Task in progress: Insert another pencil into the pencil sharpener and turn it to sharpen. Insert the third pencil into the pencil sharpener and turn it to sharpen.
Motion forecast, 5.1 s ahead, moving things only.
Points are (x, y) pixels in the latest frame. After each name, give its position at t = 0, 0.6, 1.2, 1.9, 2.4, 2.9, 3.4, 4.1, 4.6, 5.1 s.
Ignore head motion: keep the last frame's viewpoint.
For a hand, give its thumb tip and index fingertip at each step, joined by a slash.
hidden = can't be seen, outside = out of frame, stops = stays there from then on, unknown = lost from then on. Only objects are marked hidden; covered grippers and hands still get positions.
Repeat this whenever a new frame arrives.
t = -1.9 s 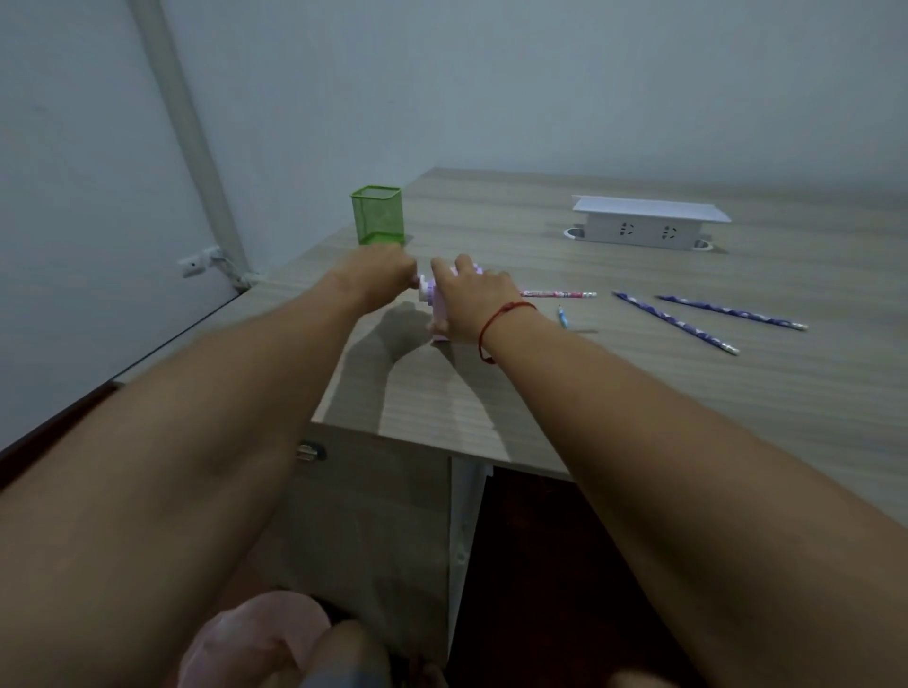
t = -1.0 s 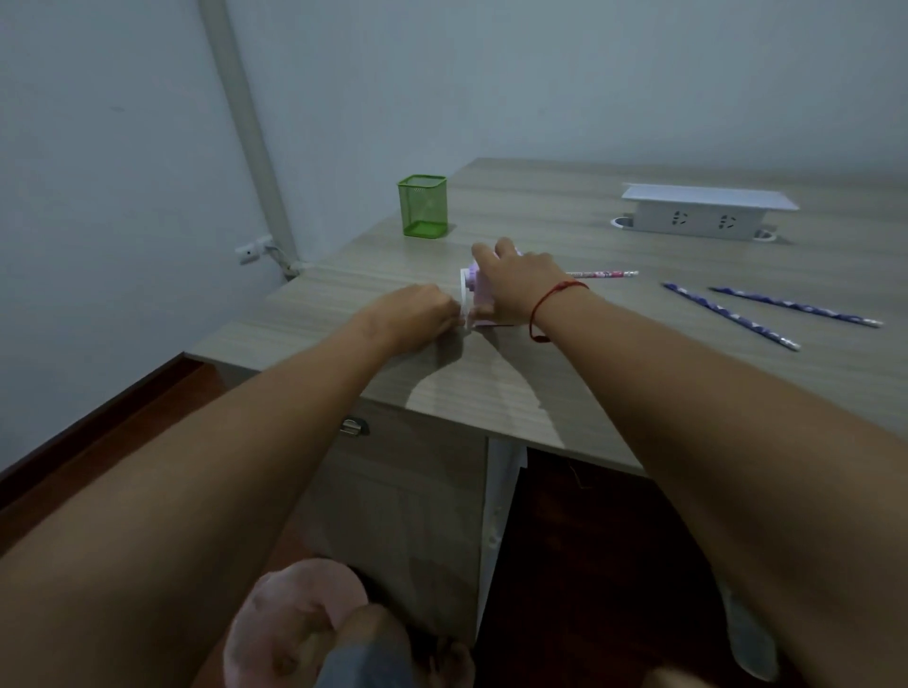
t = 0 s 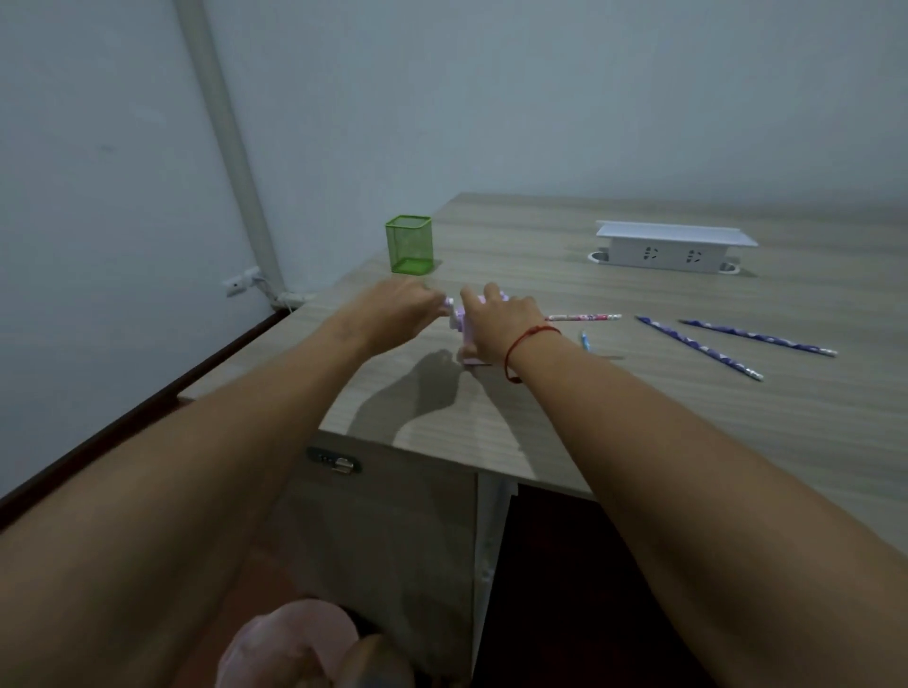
pink hand-crank pencil sharpener: (480, 329) (484, 325) (480, 326) (479, 346) (477, 339) (484, 341) (491, 344) (505, 344) (525, 342) (530, 338)
pink patterned pencil: (573, 318) (574, 306) (576, 309) (586, 362) (629, 339) (648, 341) (572, 353) (647, 337) (681, 404) (769, 404)
purple patterned pencil: (699, 348) (699, 348) (699, 348) (699, 348) (699, 348) (699, 348) (699, 348) (699, 348) (699, 348) (656, 334)
left hand: (445, 310)/(431, 314) (446, 330)/(443, 329) (450, 353)/(443, 356) (447, 356)/(449, 375) (435, 365)/(435, 377) (478, 300)/(473, 322) (480, 303)/(474, 330) (498, 303)/(495, 327) (519, 302)/(516, 325) (526, 299)/(520, 321)
right hand: (460, 339)/(468, 297) (468, 334)/(473, 287) (464, 332)/(468, 295) (468, 371)/(471, 315) (519, 329)/(503, 302) (531, 316)/(513, 312) (543, 315)/(533, 314) (610, 332)/(616, 318) (619, 346)/(632, 348) (686, 339)/(684, 335)

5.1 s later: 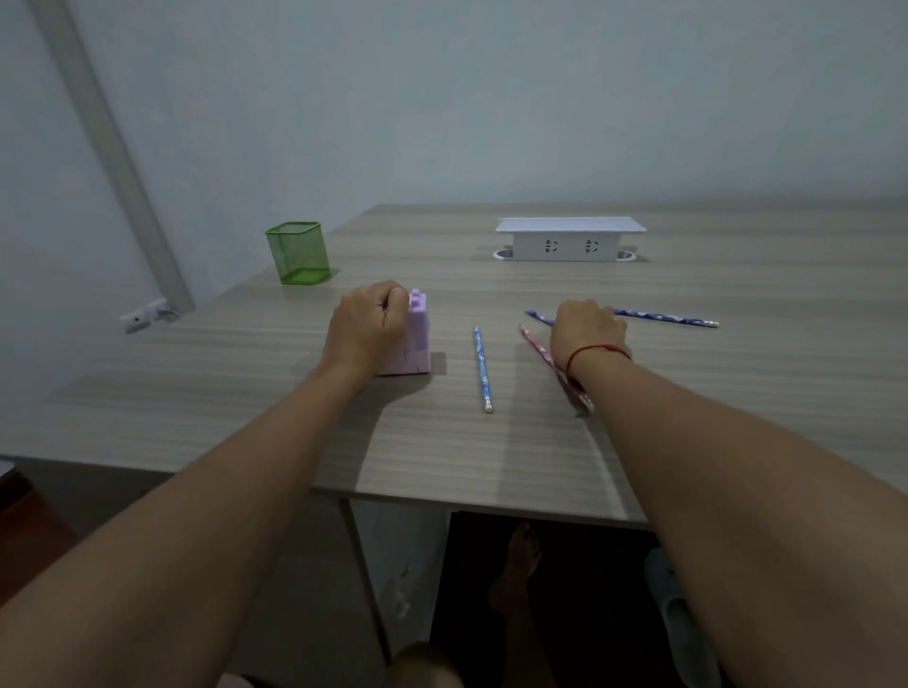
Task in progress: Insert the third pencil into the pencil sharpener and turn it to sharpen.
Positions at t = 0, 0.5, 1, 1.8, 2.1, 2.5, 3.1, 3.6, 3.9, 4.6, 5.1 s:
pink hand-crank pencil sharpener: (407, 336) (405, 336) (374, 348) (377, 348) (378, 348) (376, 348) (365, 350) (365, 347) stops
purple patterned pencil: (550, 322) (559, 316) (481, 312) (445, 325) (442, 327) (440, 326) (474, 322) stops
left hand: (394, 292)/(395, 318) (397, 292)/(398, 321) (370, 298)/(363, 330) (372, 298)/(374, 326) (368, 294)/(374, 320) (366, 293)/(374, 316) (325, 375)/(329, 383) (327, 372)/(333, 383) (329, 369)/(331, 383) (321, 303)/(309, 318) (320, 353)/(306, 361)
right hand: (575, 323)/(575, 320) (556, 319)/(558, 308) (497, 307)/(475, 309) (440, 321)/(434, 327) (435, 320)/(428, 324) (430, 321)/(429, 319) (344, 360)/(349, 319) (339, 340)/(359, 304) (343, 348)/(358, 308) (347, 349)/(359, 302) (340, 355)/(355, 308)

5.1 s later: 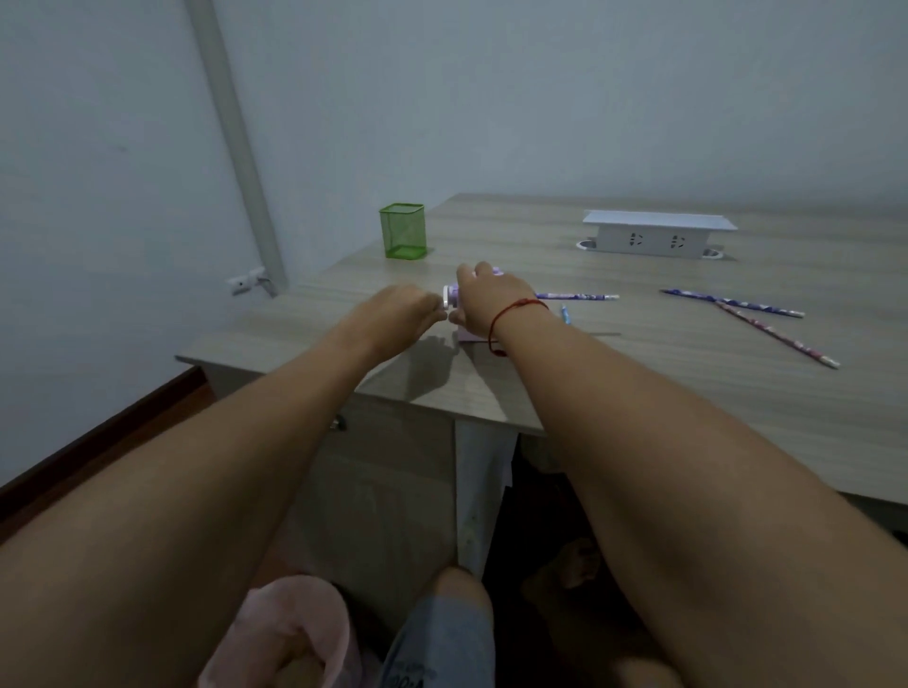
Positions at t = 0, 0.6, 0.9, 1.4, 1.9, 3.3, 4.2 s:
left hand: (444, 308)/(430, 315) (442, 290)/(438, 298) (440, 274)/(423, 289) (444, 318)/(434, 328) (437, 295)/(432, 302) (444, 267)/(432, 273) (437, 282)/(438, 289)

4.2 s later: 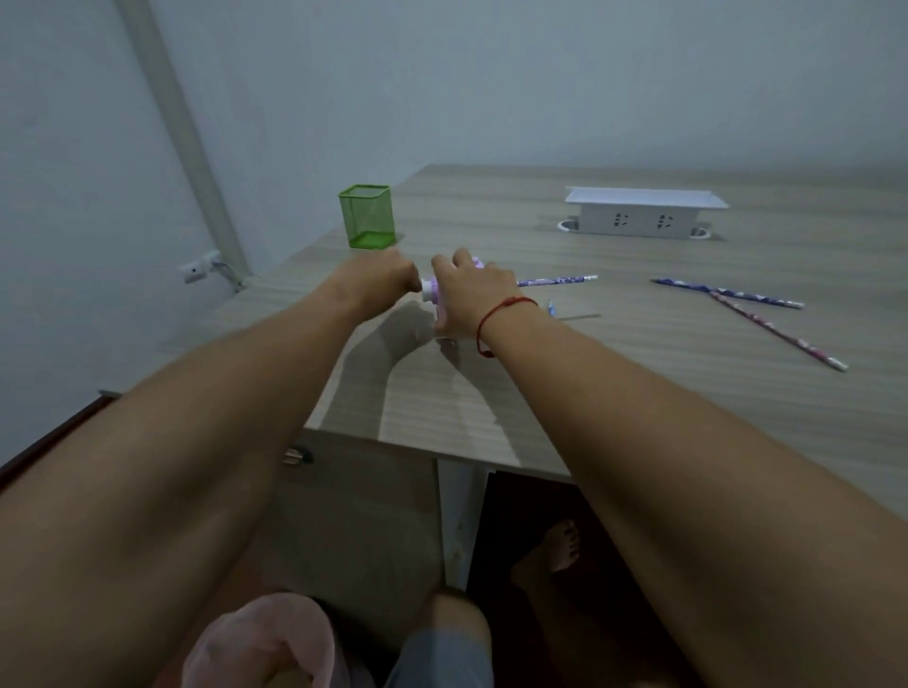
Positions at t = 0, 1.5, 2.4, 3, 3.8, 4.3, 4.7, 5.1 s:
left hand: (409, 284)/(410, 291) (417, 298)/(414, 301) (421, 310)/(408, 316) (413, 289)/(411, 290) (420, 254)/(404, 266) (428, 318)/(427, 320) (424, 245)/(406, 262) (424, 322)/(425, 324)

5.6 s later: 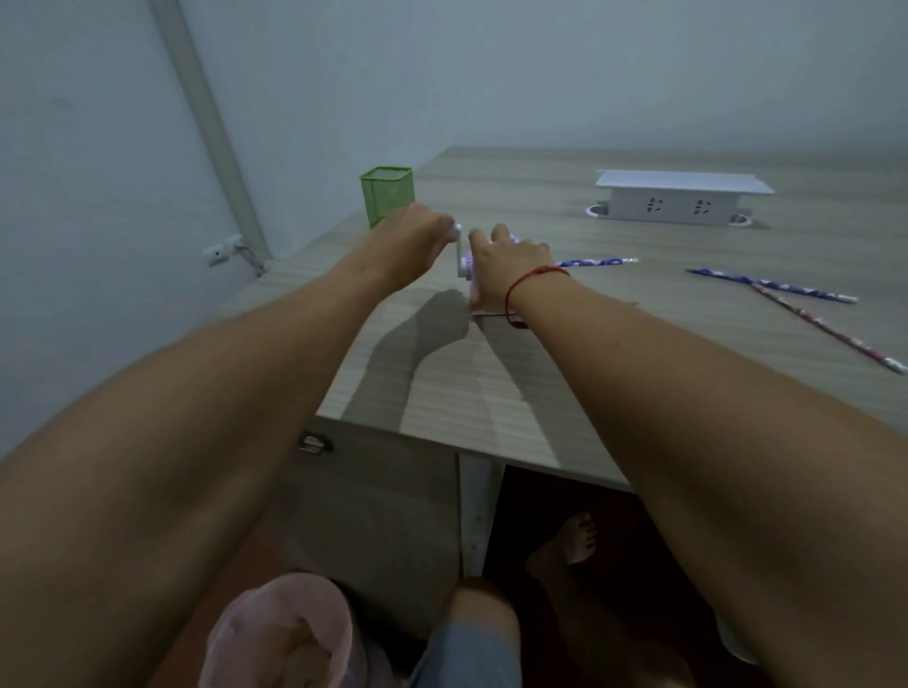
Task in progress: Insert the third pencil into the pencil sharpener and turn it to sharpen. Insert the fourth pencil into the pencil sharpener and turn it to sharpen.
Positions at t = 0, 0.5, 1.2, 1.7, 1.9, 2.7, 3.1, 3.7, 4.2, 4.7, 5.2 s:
pink hand-crank pencil sharpener: (490, 277) (488, 276) (493, 294) (490, 296) (491, 295) (513, 298) (511, 297) (524, 299) (528, 299) (523, 297) (510, 311)
pink patterned pencil: (827, 328) (827, 328) (827, 328) (827, 328) (827, 328) (827, 328) (827, 328) (827, 328) (849, 339) (774, 334) (623, 291)
purple patterned pencil: (587, 262) (586, 261) (580, 279) (525, 282) (542, 283) (654, 349) (635, 351) (621, 353) stops
left hand: (456, 228)/(433, 245) (451, 297)/(451, 307) (445, 318)/(444, 329) (485, 248)/(484, 263) (492, 247)/(489, 262) (508, 248)/(505, 270) (503, 246)/(504, 264) (516, 251)/(521, 266) (521, 252)/(517, 268) (514, 246)/(510, 267) (508, 255)/(509, 285)
right hand: (470, 304)/(478, 240) (471, 299)/(480, 242) (552, 282)/(538, 267) (531, 269)/(524, 267) (552, 265)/(543, 262) (631, 304)/(658, 317) (626, 314)/(638, 317) (643, 310)/(650, 314) (758, 324)/(776, 301) (783, 319)/(791, 303) (648, 293)/(624, 282)

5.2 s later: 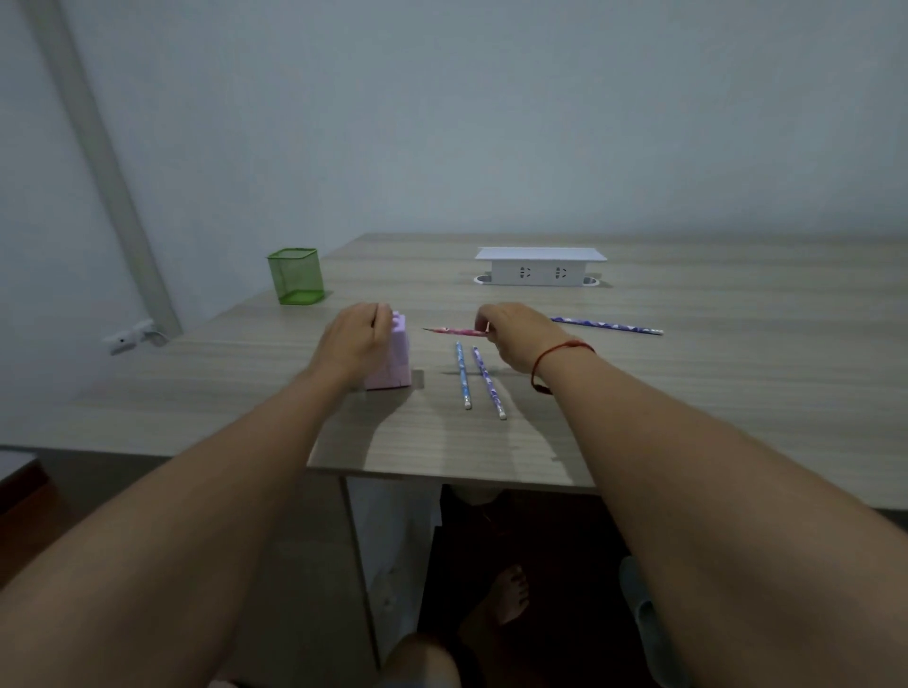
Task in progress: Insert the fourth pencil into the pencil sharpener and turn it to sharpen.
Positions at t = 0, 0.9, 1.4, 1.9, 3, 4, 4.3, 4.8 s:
pink hand-crank pencil sharpener: (387, 353) (403, 342) (416, 325) (404, 341) (388, 358) (385, 356) (374, 355) (374, 358)
pink patterned pencil: (484, 333) (510, 370) stops
dark blue-purple patterned pencil: (604, 325) (604, 325) (593, 326) (515, 321) (463, 345) (436, 336) (452, 326) (471, 342)
left hand: (383, 308)/(383, 331) (395, 301)/(393, 324) (407, 288)/(404, 303) (399, 300)/(393, 326) (382, 314)/(383, 341) (381, 310)/(391, 334) (337, 343)/(354, 357) (345, 379)/(346, 379)
right hand: (498, 331)/(482, 325) (545, 329)/(542, 326) (575, 324)/(579, 321) (512, 317)/(510, 317) (461, 338)/(456, 340) (424, 334)/(420, 334) (419, 332)/(370, 289) (361, 371)/(364, 330)

